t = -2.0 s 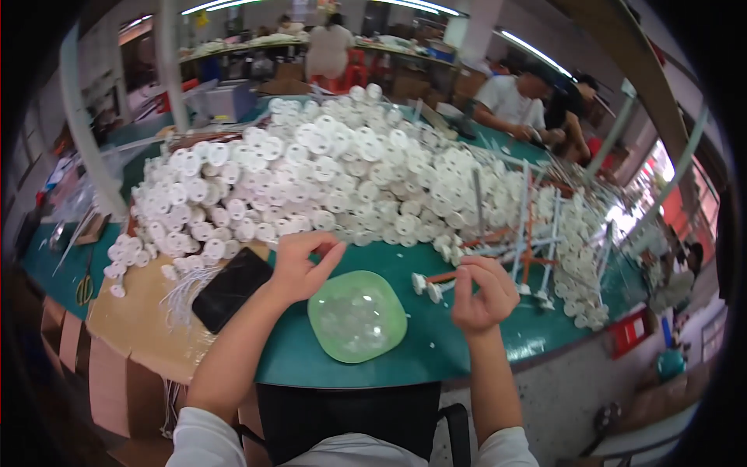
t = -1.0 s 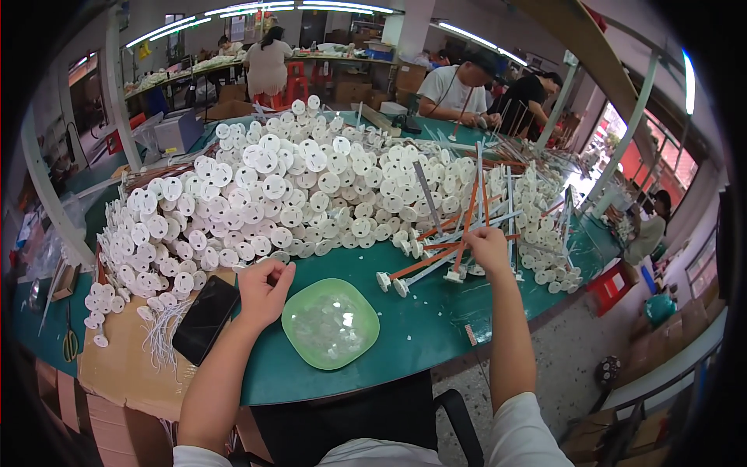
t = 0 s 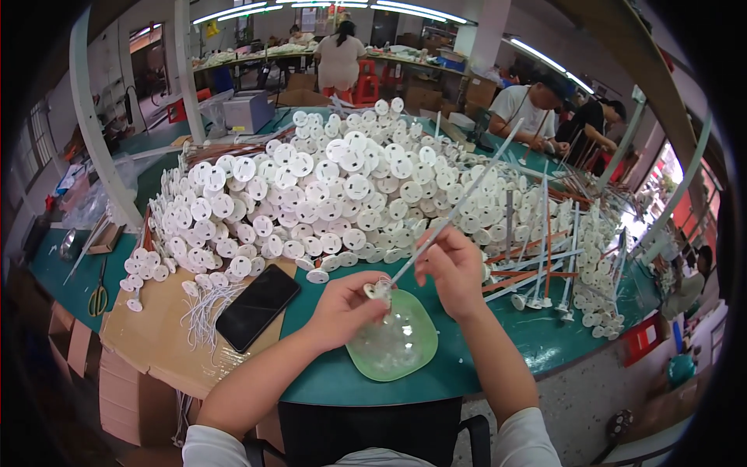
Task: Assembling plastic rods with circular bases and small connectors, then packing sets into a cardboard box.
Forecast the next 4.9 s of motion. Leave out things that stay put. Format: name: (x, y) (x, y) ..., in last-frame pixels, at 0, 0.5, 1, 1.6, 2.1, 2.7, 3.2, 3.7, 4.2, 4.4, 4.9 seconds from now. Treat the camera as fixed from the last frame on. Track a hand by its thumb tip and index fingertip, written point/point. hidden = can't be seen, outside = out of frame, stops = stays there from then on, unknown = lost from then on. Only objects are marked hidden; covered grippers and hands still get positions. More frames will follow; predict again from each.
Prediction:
LED strip rod with white round base: (453, 212) (387, 191) (378, 195) (370, 211) (325, 218) (351, 222) (294, 281) stops
small clear plastic tab: hidden hidden hidden hidden hidden (386, 346) (385, 296) (382, 301) (380, 300) (379, 302) (385, 297)
left hand: (384, 308)/(395, 290) (380, 291)/(395, 281) (375, 293)/(394, 275) (371, 286)/(391, 270) (361, 275)/(367, 241) (380, 295)/(386, 260) (376, 307)/(384, 255) (372, 308)/(385, 258) (374, 311)/(387, 261) (375, 309)/(386, 260) (381, 312)/(391, 265)
right hand: (422, 249)/(417, 242) (415, 273)/(422, 252) (387, 304)/(389, 289) (390, 295)/(388, 285) (400, 315)/(401, 306) (392, 348)/(389, 342) (399, 292)/(398, 289) (393, 301)/(394, 297) (390, 301)/(389, 294) (388, 304)/(387, 297) (394, 299)/(393, 296)

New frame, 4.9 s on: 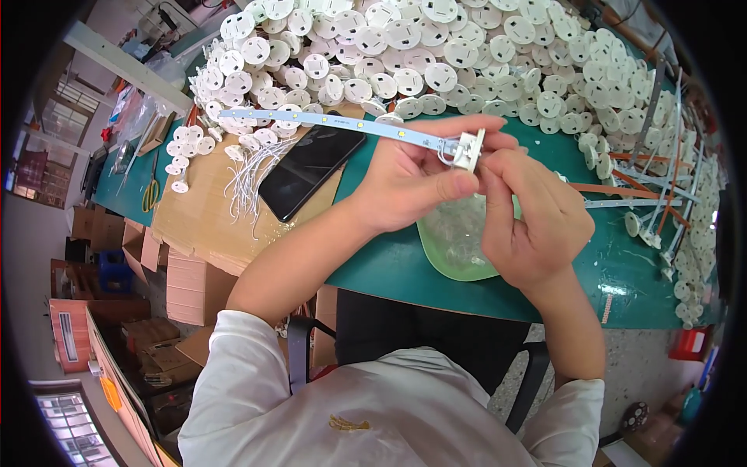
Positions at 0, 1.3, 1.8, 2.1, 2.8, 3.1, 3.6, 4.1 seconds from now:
LED strip rod with white round base: (348, 124) (351, 119) (330, 85) (140, 70) hidden hidden hidden hidden
LED strip rod with white round base: (651, 111) (651, 111) (651, 111) (651, 111) (651, 111) (651, 111) (682, 128) (696, 167)
left hand: (471, 183)/(492, 116) (461, 158)/(484, 98) (483, 147)/(494, 100) (264, 111)/(267, 94) (239, 85)/(223, 86) (497, 128)/(481, 127) (480, 134)/(467, 139) (485, 150)/(474, 153)
right hand: (492, 167)/(492, 161) (489, 160)/(489, 149) (495, 144)/(494, 131) (579, 226)/(579, 212) (607, 288)/(607, 287) (617, 238)/(620, 237) (647, 146)/(652, 138) (686, 155)/(681, 155)

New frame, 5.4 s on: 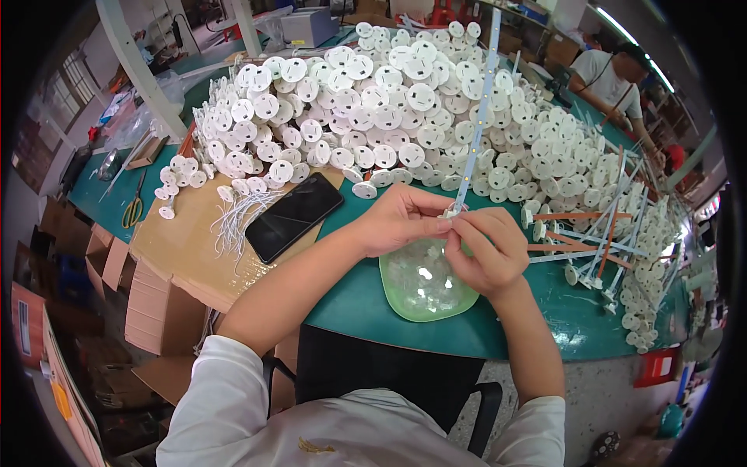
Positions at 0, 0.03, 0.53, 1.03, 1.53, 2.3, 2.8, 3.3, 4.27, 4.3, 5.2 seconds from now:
LED strip rod with white round base: (481, 117) (477, 114) (483, 115) (459, 167) (375, 148) (386, 151) (400, 180) (416, 191) (400, 175) (390, 173) hidden
small clear plastic tab: hidden hidden hidden hidden (419, 288) (454, 228) (449, 223) (455, 232) (452, 221) (450, 218) hidden
left hand: (447, 224)/(465, 211) (447, 223)/(465, 211) (441, 216)/(457, 202) (448, 214)/(464, 193) (434, 175)/(431, 144) (438, 210)/(447, 169) (439, 232)/(439, 184) (433, 237)/(432, 188) (443, 237)/(436, 195) (443, 237)/(434, 195) (160, 146)/(160, 138)
right hand: (459, 228)/(459, 220) (459, 227)/(460, 219) (459, 223)/(455, 214) (466, 222)/(466, 214) (431, 292)/(425, 281) (461, 227)/(458, 222) (464, 227)/(462, 220) (462, 237)/(474, 235) (459, 229)/(463, 222) (457, 226)/(461, 219) (463, 216)/(462, 214)

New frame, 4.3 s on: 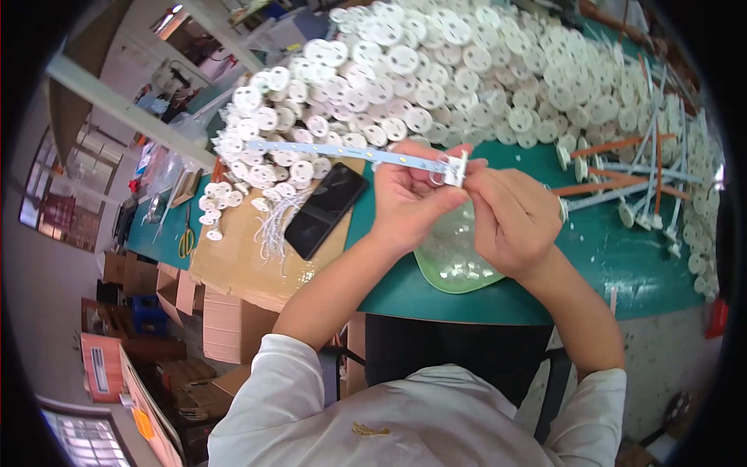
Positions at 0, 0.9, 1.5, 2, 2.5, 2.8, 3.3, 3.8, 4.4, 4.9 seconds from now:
LED strip rod with white round base: hidden hidden (650, 140) (657, 124) (664, 118) (682, 146) (676, 179) (473, 72) (416, 72) (426, 73)
left hand: (463, 202)/(445, 159) (197, 178)/(196, 171) (444, 182)/(451, 155) (447, 161)/(460, 160) (455, 168)/(465, 176) (449, 163)/(462, 175) (459, 174)/(454, 179) (462, 204)/(477, 174) (450, 176)/(465, 159) (443, 181)/(457, 161)
right hand: (477, 187)/(475, 179) (486, 175)/(483, 173) (627, 176)/(621, 179) (642, 156)/(656, 173) (647, 142)/(653, 156) (672, 145)/(673, 161) (689, 139)/(684, 143) (481, 125)/(489, 137) (468, 180)/(465, 153) (464, 189)/(459, 178)

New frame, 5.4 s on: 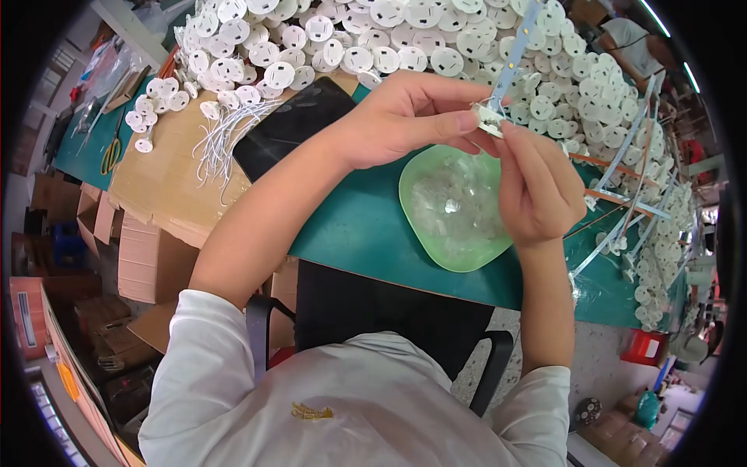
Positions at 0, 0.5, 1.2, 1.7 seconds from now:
LED strip rod with white round base: (522, 37) (455, 43) (461, 58) (461, 61)
small clear plastic tab: hidden hidden (444, 257) (458, 188)
left hand: (474, 117)/(499, 103) (457, 96)/(465, 63) (459, 108)/(468, 70) (451, 117)/(469, 78)
right hand: (503, 135)/(510, 121) (462, 254)/(453, 235) (457, 249)/(458, 241) (474, 202)/(461, 192)

